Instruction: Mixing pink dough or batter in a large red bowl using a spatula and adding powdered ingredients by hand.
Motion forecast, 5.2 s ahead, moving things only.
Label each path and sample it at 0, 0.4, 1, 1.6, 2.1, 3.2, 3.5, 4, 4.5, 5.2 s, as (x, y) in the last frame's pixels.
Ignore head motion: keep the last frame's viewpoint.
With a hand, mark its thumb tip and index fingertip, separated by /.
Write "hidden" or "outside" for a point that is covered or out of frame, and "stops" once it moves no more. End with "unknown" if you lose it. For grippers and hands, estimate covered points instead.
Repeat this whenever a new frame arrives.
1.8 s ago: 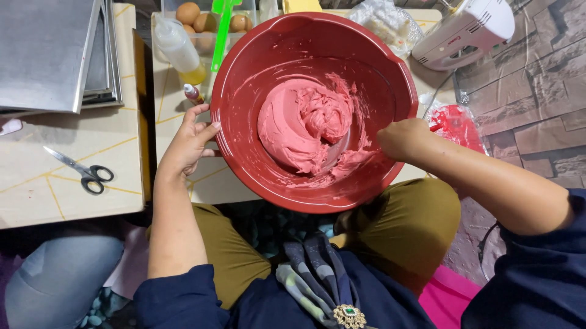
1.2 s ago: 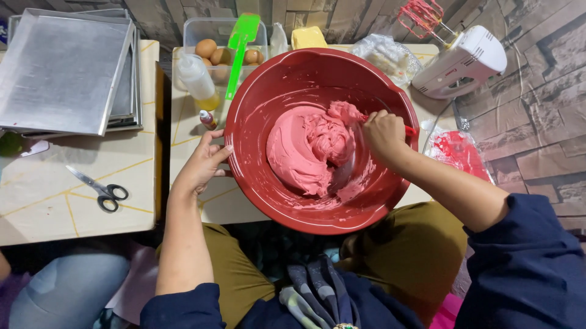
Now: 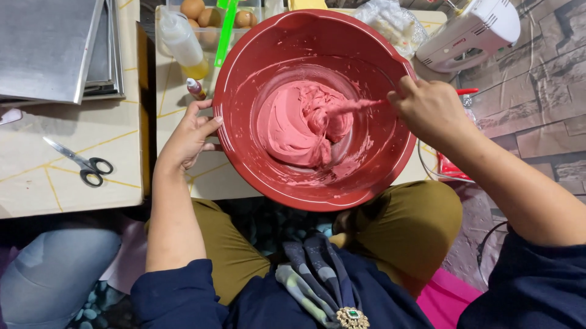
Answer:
red spatula: (385, 102) (388, 111) (366, 144) (322, 154) (317, 145) (331, 119) (371, 132) (331, 170) (352, 121) (366, 100)
left hand: (223, 119)/(213, 102) (220, 118)/(211, 102) (220, 117)/(211, 101) (221, 118)/(212, 101) (222, 116)/(214, 101) (219, 113)/(221, 117) (220, 109)/(222, 112) (221, 111)/(224, 112) (219, 115)/(221, 118) (217, 106)/(213, 115)
right hand: (398, 104)/(399, 100) (385, 104)/(387, 106) (383, 129)/(377, 128) (336, 152)/(327, 151) (329, 146)/(323, 147) (332, 110)/(331, 112) (379, 134)/(380, 134) (341, 171)/(338, 166) (362, 122)/(364, 133) (377, 108)/(379, 98)

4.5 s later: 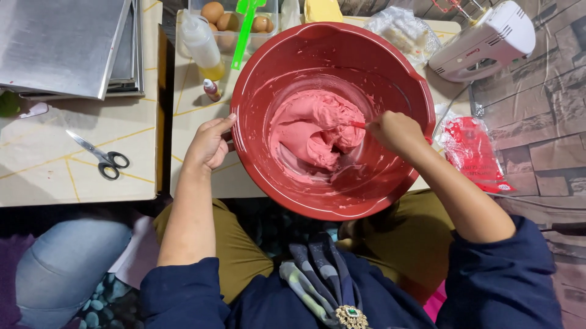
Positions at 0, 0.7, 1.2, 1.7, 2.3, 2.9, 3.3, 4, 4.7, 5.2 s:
red spatula: (366, 126) (381, 105) (318, 96) (394, 121) (395, 117) (408, 127) (345, 156) (367, 117) (333, 77) (328, 125)
large red mixing bowl: (332, 121) (329, 119) (329, 110) stops
left hand: (236, 115)/(238, 118) (235, 106)/(230, 114) (234, 106)/(230, 112) (237, 110)/(234, 106) stops
right hand: (376, 127)/(378, 138) (392, 114)/(394, 104) (322, 98)/(321, 97) (395, 125)/(399, 126) (408, 115)/(411, 121) (430, 132)/(427, 132) (358, 158)/(359, 158) (384, 130)/(378, 118) (347, 78)/(339, 77) (355, 125)/(345, 127)

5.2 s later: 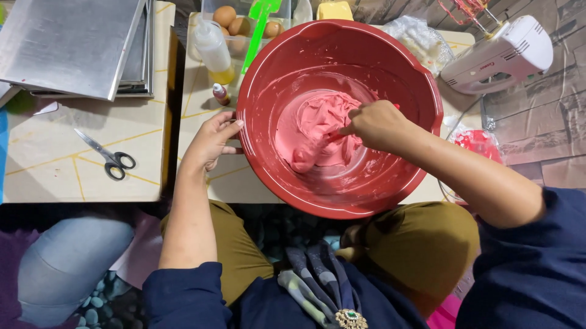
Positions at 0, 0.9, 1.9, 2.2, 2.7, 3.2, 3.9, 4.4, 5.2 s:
red spatula: (337, 135) (351, 112) (400, 93) (414, 153) (325, 146) (385, 144) (324, 130) (393, 114) (407, 158)
right hand: (364, 136)/(354, 138) (365, 123)/(355, 117) (416, 99)/(411, 95) (427, 158)/(429, 159) (344, 155)/(340, 157) (402, 160)/(397, 140) (334, 136)/(328, 136) (413, 123)/(401, 117) (419, 163)/(421, 164)

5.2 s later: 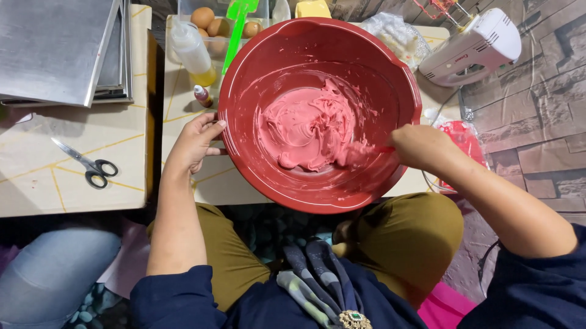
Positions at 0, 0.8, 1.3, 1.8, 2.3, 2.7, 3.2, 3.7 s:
red spatula: (388, 149) (330, 130) (352, 113) (313, 101) (327, 143) (380, 117) (374, 112) (310, 119)
left hand: (229, 121)/(226, 114) (227, 122)/(224, 115) (227, 122)/(224, 114) (228, 122)/(225, 115) (228, 121)/(225, 114) (228, 121)/(225, 114) (225, 119)/(214, 109) (223, 123)/(221, 113)
right hand: (400, 153)/(402, 154) (339, 136)/(336, 142) (370, 122)/(369, 117) (322, 102)/(316, 101) (339, 146)/(328, 147) (393, 119)/(385, 115) (388, 124)/(387, 123) (327, 125)/(315, 116)

